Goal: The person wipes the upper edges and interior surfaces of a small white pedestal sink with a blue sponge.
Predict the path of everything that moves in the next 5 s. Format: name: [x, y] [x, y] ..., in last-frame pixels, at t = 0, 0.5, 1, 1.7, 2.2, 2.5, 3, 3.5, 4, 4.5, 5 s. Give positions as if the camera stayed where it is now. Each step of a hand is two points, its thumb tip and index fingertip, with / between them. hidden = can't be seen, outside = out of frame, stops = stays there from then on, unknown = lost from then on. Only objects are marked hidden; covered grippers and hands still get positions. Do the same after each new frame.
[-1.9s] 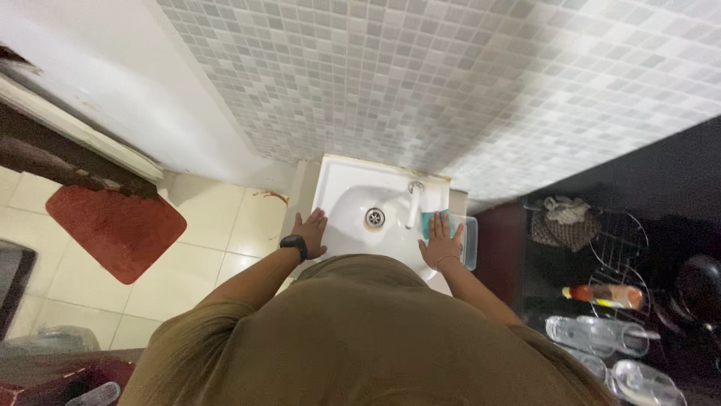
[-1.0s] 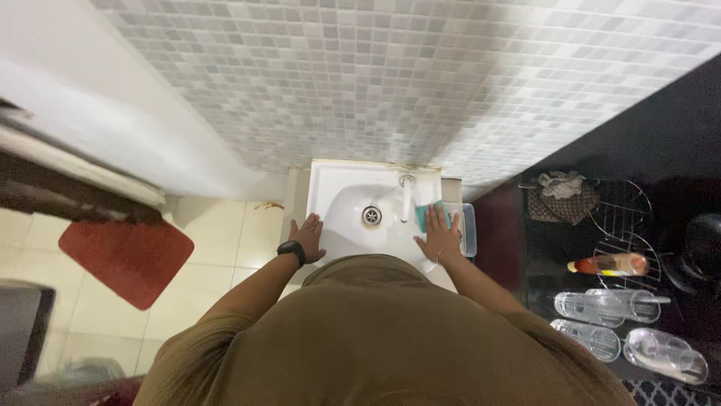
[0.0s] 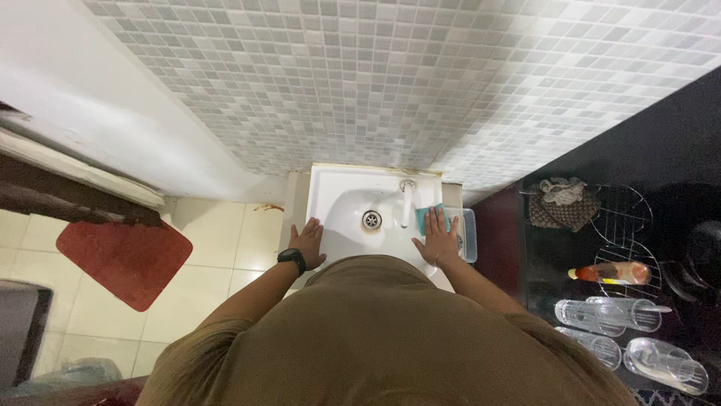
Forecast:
blue sponge: [429, 219] [430, 197] [434, 229] [436, 240] [432, 210] [429, 194] [432, 218] [433, 243] [429, 205] [429, 193] [432, 241]
right hand: [414, 238]/[427, 213] [415, 215]/[428, 192] [418, 249]/[431, 223] [418, 258]/[432, 234] [421, 228]/[431, 204] [418, 212]/[427, 188] [418, 238]/[429, 213] [416, 264]/[429, 238] [419, 221]/[428, 198] [419, 210]/[427, 188] [415, 262]/[428, 239]

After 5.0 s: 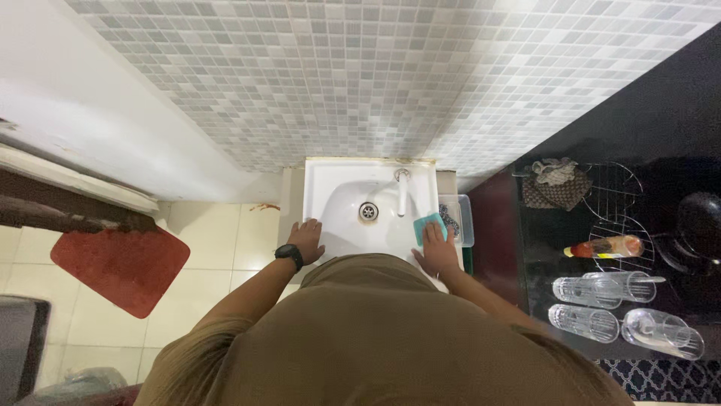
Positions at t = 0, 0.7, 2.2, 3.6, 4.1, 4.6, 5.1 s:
blue sponge: [429, 229] [426, 214] [400, 251] [318, 234] [328, 204] [329, 195] [320, 200]
left hand: [322, 248]/[319, 224] [323, 247]/[315, 228] [352, 243]/[355, 232] [326, 268]/[316, 239] [338, 228]/[328, 201] [338, 221]/[329, 192] [328, 226]/[319, 195]
right hand: [414, 251]/[426, 227] [412, 231]/[423, 212] [397, 273]/[398, 250] [415, 235]/[412, 238] [415, 227]/[415, 243] [412, 238]/[417, 253] [411, 236]/[416, 249]

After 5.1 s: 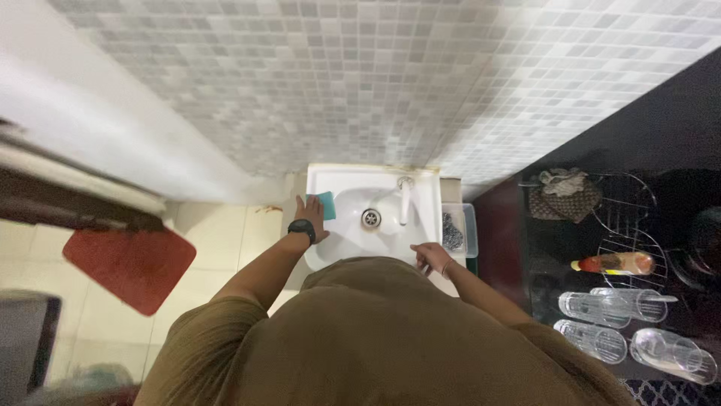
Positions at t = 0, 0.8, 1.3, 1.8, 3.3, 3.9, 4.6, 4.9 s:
blue sponge: [321, 206] [309, 249] [310, 238] [318, 209] [314, 236] [322, 209] [314, 227] [316, 216]
left hand: [328, 233]/[321, 202] [322, 274]/[309, 244] [321, 267]/[310, 233] [327, 240]/[316, 205] [326, 263]/[314, 234] [329, 241]/[319, 207] [323, 255]/[314, 220] [322, 245]/[311, 211]
right hand: [412, 245]/[416, 258] [405, 246]/[412, 259] [406, 255]/[418, 273] [413, 293]/[426, 309] [411, 251]/[420, 261] [409, 261]/[416, 268] [401, 271]/[415, 268] [404, 262]/[416, 258]

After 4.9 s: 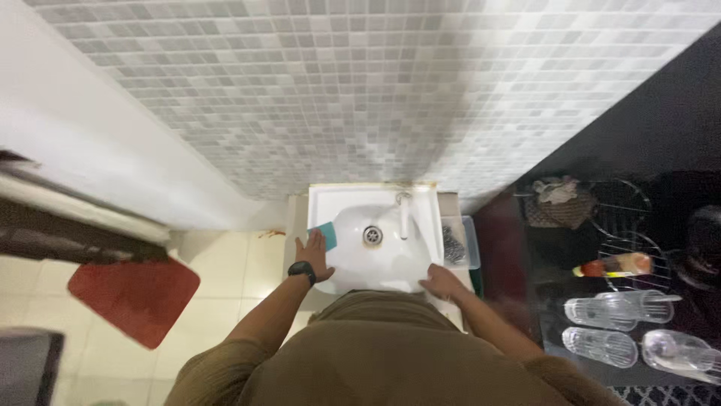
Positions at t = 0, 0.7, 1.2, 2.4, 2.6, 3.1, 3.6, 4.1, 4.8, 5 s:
blue sponge: [323, 237] [310, 242] [322, 241] [322, 217] [323, 222] [321, 265] [325, 268] [329, 234] [330, 206] [327, 221]
left hand: [331, 266]/[318, 232] [328, 270]/[309, 240] [331, 267]/[320, 236] [333, 244]/[321, 213] [334, 251]/[320, 220] [334, 294]/[321, 263] [335, 295]/[323, 266] [341, 261]/[327, 232] [344, 236]/[330, 204] [340, 255]/[326, 219]
right hand: [414, 279]/[425, 274] [406, 281]/[418, 274] [421, 263]/[424, 278] [423, 278]/[428, 292] [422, 279]/[428, 293] [423, 276]/[430, 290] stops

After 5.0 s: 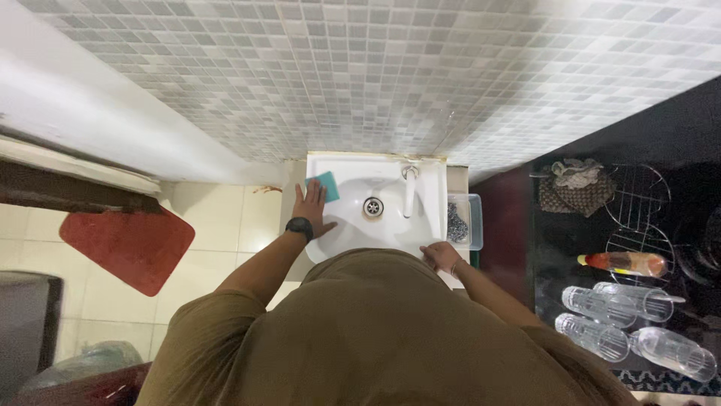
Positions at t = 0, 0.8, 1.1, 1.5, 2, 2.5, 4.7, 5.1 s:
blue sponge: [323, 188] [320, 242] [323, 222] [330, 196] [351, 181] [324, 206] [436, 211] [439, 190]
left hand: [335, 224]/[322, 186] [332, 273]/[320, 240] [335, 253]/[322, 219] [343, 232]/[331, 193] [359, 217]/[352, 180] [337, 240]/[331, 209] unknown
right hand: [419, 247]/[423, 260] [422, 251]/[425, 264] [421, 251]/[424, 265] [422, 251]/[426, 265] [422, 252]/[425, 266] [420, 250]/[424, 264] [431, 241]/[436, 213] [429, 222]/[433, 193]

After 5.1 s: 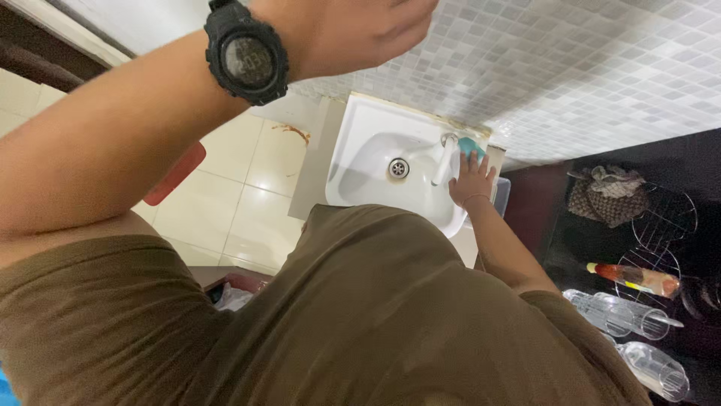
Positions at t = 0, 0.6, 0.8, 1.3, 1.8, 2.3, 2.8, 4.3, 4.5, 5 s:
blue sponge: [471, 150] [462, 163] [461, 168] [463, 166] [468, 157] [468, 144] [469, 141] [460, 171] [460, 172] [450, 166]
left hand: [382, 12]/[398, 0] [348, 170]/[351, 149] [351, 182]/[357, 159] [348, 180]/[351, 156] [348, 171]/[349, 143] [350, 165]/[345, 144] [349, 167]/[346, 146] [347, 169]/[346, 143] [346, 170]/[347, 144] [343, 188]/[339, 161]
right hand: [451, 181]/[464, 152] [445, 194]/[458, 168] [451, 198]/[458, 174] [449, 192]/[460, 169] [457, 187]/[464, 162] [456, 174]/[465, 148] [459, 171]/[465, 146] [456, 190]/[458, 175] [455, 192]/[458, 175] [447, 189]/[447, 170]

